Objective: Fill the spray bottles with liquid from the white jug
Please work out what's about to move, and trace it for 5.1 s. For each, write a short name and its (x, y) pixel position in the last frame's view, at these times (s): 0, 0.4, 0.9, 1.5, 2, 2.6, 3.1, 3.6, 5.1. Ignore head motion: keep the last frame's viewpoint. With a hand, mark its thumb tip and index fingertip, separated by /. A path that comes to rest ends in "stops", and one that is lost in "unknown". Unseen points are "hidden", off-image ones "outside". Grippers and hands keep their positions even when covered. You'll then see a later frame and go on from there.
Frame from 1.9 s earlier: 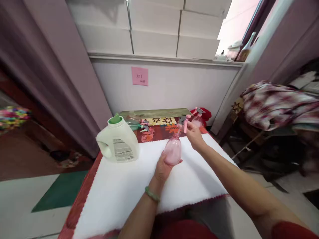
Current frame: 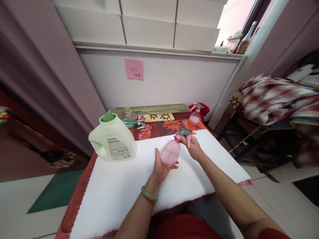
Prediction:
left hand: (158, 148)/(174, 149) (157, 148)/(174, 149) (157, 148)/(174, 149) (157, 149)/(174, 149) (157, 148)/(174, 149) (163, 148)/(174, 148) (176, 157)/(172, 146) (164, 148)/(174, 147) (173, 155)/(166, 147)
right hand: (180, 137)/(177, 135) (179, 137)/(177, 136) (179, 136)/(180, 138) (180, 135)/(177, 135) (179, 139)/(175, 136) (181, 137)/(177, 137) (181, 137)/(182, 138) (179, 137)/(187, 141) (181, 136)/(183, 137)

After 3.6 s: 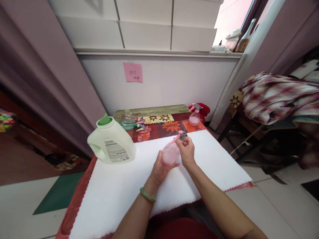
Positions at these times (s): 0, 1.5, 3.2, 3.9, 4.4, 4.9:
pink translucent spray bottle: (171, 153) (170, 152) (173, 156) (189, 137) (202, 125) (202, 129)
pink and grey spray head: (181, 136) (187, 138) (183, 138) (200, 123) (208, 114) (209, 117)
left hand: (162, 150)/(172, 149) (170, 157)/(163, 149) unknown
right hand: (176, 139)/(184, 143) (177, 138)/(181, 139) (173, 146)/(182, 137) (183, 142)/(192, 133) (198, 128)/(203, 120) (198, 140)/(207, 135)

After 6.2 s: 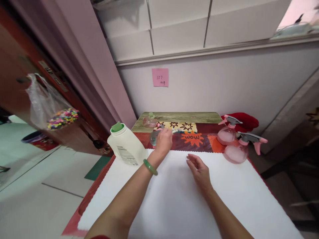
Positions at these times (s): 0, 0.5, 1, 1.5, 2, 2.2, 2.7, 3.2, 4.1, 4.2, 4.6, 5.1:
green translucent spray bottle: (157, 138) (177, 197) (158, 208) (152, 209) (161, 199) (162, 199) (166, 197) (158, 180) (176, 156) (176, 156) (177, 157) (181, 157)
green and grey spray head: (173, 133) (203, 161) (201, 169) (198, 173) (204, 169) (203, 166) (207, 159) (224, 149) (220, 167) stops
left hand: (174, 134)/(175, 133) (181, 164)/(183, 152) (159, 197)/(160, 201) (166, 215)/(152, 175) (171, 219)/(155, 175) (167, 213)/(157, 176) (155, 179)/(172, 210) (154, 190)/(162, 176) (183, 169)/(170, 150) (183, 169)/(170, 150) (178, 168)/(171, 150) (175, 162)/(173, 154)
right hand: (188, 161)/(188, 156) (196, 166)/(193, 164) (190, 168)/(187, 167) (178, 175)/(178, 175) (187, 168)/(188, 169) (186, 169)/(186, 169) (190, 166)/(191, 166) (220, 155)/(223, 152) (221, 178)/(225, 167) (219, 177)/(223, 166) (177, 167)/(187, 154) (175, 163)/(189, 153)

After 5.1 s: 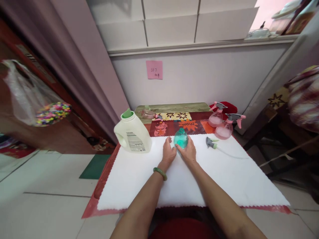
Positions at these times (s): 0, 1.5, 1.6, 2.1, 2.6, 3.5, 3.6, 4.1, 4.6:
white jug with green spout: (133, 134) (136, 137) (141, 136) (145, 135) (144, 136) (138, 141) (137, 141) (138, 138) (137, 137)
left hand: (177, 144)/(173, 137) (130, 163)/(129, 164) (130, 157)/(130, 158) (136, 153)/(137, 149) (130, 153)/(133, 149) (122, 157)/(126, 143) (123, 156)/(127, 143) (125, 153)/(124, 141) (127, 152)/(123, 143)
right hand: (177, 144)/(187, 135) (137, 139)/(146, 127) (145, 140)/(154, 129) (151, 142)/(157, 130) (156, 140)/(158, 132) (163, 137)/(159, 131) (164, 136)/(160, 131) (167, 134)/(162, 131) (169, 134)/(164, 129)

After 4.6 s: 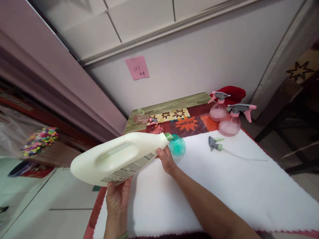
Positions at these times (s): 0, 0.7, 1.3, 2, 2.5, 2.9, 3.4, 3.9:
left hand: (107, 183)/(108, 166) (104, 183)/(105, 166) (101, 182)/(103, 166) (99, 180)/(101, 166) (100, 180)/(100, 164) stops

